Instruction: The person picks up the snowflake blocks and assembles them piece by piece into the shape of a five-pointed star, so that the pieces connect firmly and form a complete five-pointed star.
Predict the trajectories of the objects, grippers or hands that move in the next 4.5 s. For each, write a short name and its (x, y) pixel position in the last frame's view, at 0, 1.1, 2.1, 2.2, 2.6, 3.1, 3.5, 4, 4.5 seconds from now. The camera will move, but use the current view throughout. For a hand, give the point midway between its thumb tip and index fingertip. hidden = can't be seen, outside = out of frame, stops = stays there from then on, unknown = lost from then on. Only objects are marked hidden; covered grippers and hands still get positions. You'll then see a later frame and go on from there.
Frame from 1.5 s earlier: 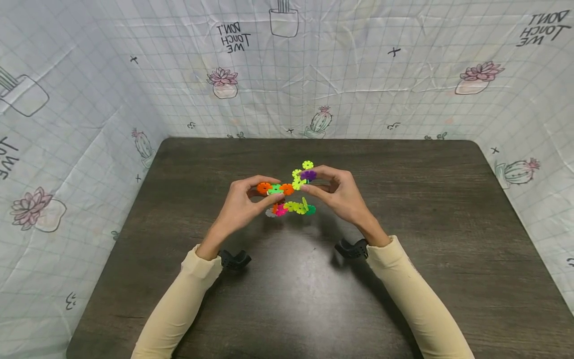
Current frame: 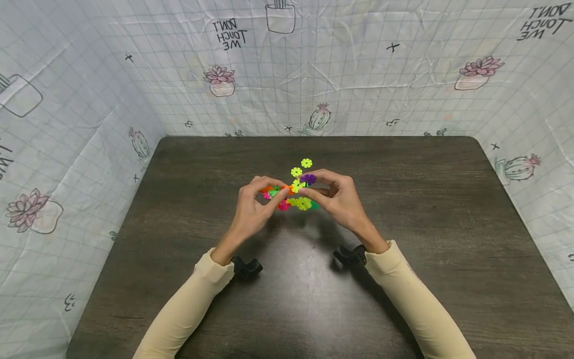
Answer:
multicolored snowflake block star assembly: (287, 199) (286, 201) (297, 209) (295, 209) (289, 208) (285, 200) (282, 197) (282, 197) (286, 200)
purple, yellow and green snowflake block cluster: (307, 182) (306, 185) (297, 192) (295, 192) (286, 190) (274, 183) (269, 179) (269, 179) (273, 181)
neon yellow snowflake block: (296, 172) (296, 172) (296, 172) (296, 172) (296, 172) (296, 172) (294, 171) (299, 176) (315, 178)
left hand: (298, 191) (299, 191) (300, 194) (301, 195) (294, 192) (281, 183) (276, 180) (275, 180) (280, 183)
right hand: (311, 188) (308, 190) (308, 199) (306, 200) (305, 188) (312, 167) (306, 171) (311, 176) (324, 176)

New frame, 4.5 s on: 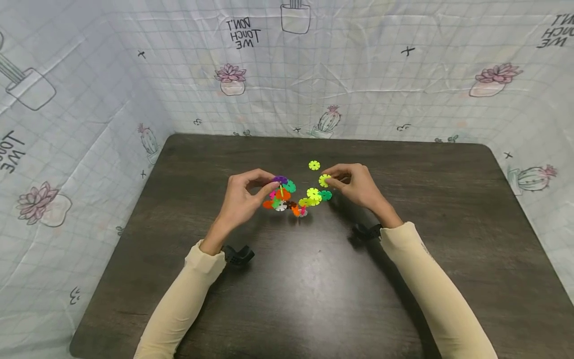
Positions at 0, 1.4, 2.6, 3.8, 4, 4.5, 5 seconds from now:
multicolored snowflake block star assembly: (295, 202) (305, 212) (318, 215) (309, 213) (304, 213) (280, 212) (267, 212)
purple, yellow and green snowflake block cluster: (283, 182) (299, 193) (303, 198) (287, 200) (281, 200) (256, 201) (242, 201)
neon yellow snowflake block: (325, 181) (320, 201) (323, 201) (307, 201) (300, 200) (277, 201) (261, 201)
left hand: (289, 185) (306, 196) (309, 199) (312, 205) (306, 204) (283, 202) (269, 203)
right hand: (333, 179) (329, 204) (331, 204) (318, 205) (311, 203) (306, 176) (290, 179)

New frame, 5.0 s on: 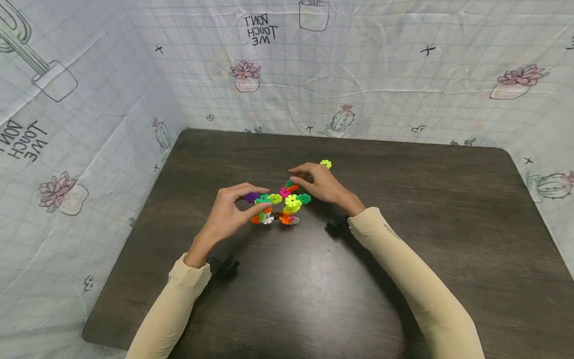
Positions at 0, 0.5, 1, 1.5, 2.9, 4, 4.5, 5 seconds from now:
multicolored snowflake block star assembly: (278, 210) (280, 211) (281, 211) (285, 214) (299, 219) (307, 212) (312, 210) (309, 208)
purple, yellow and green snowflake block cluster: (254, 198) (255, 198) (258, 198) (263, 199) (279, 200) (286, 200) stops
pink, orange and green snowflake block cluster: (286, 190) (286, 193) (294, 191) (308, 189) (340, 197) (343, 197) (343, 201) (341, 195)
neon yellow snowflake block: (274, 198) (276, 198) (279, 198) (284, 200) (302, 203) (310, 201) stops
left hand: (281, 201) (282, 199) (284, 200) (289, 203) (305, 204) (317, 202) stops
right hand: (301, 178) (297, 189) (309, 193) (316, 191) (327, 197) (329, 199) (329, 200) (334, 193)

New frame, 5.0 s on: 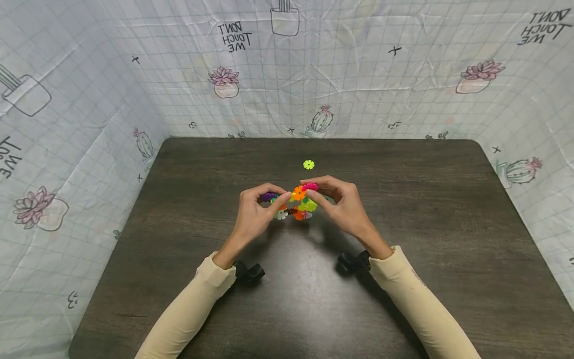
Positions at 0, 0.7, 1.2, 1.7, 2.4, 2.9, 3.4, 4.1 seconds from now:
purple, yellow and green snowflake block cluster: (269, 198) (272, 208) (274, 210) (270, 212) (270, 211) (273, 210) hidden hidden
pink, orange and green snowflake block cluster: (308, 188) (302, 195) (299, 194) (292, 195) (290, 196) (287, 196) (287, 195) (283, 187)
neon yellow snowflake block: (291, 203) (289, 205) (285, 206) (278, 208) (277, 208) (277, 209) (278, 208) hidden
neon yellow snowflake block: (309, 165) (309, 165) (309, 165) (309, 165) (307, 168) (307, 174) (309, 184) (319, 187)
right hand: (315, 191) (315, 196) (319, 183) (326, 168) (319, 171) (317, 175) (319, 184) (327, 189)

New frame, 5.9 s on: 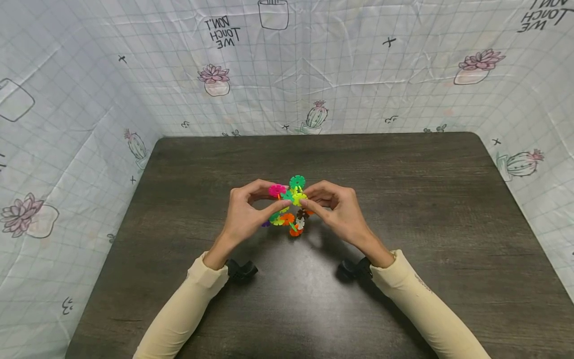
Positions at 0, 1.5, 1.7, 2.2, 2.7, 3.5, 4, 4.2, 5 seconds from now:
pink, orange and green snowflake block cluster: (278, 191) (282, 193) (286, 196) (283, 192) (276, 188) (276, 192) (270, 192) (270, 192) (258, 185)
neon yellow snowflake block: (299, 198) (300, 202) (301, 202) (300, 202) (294, 199) (296, 200) (292, 200) (293, 200) (280, 186)
right hand: (311, 200) (322, 190) (320, 189) (317, 194) (321, 190) (322, 189) (313, 196) (313, 198) (317, 200)

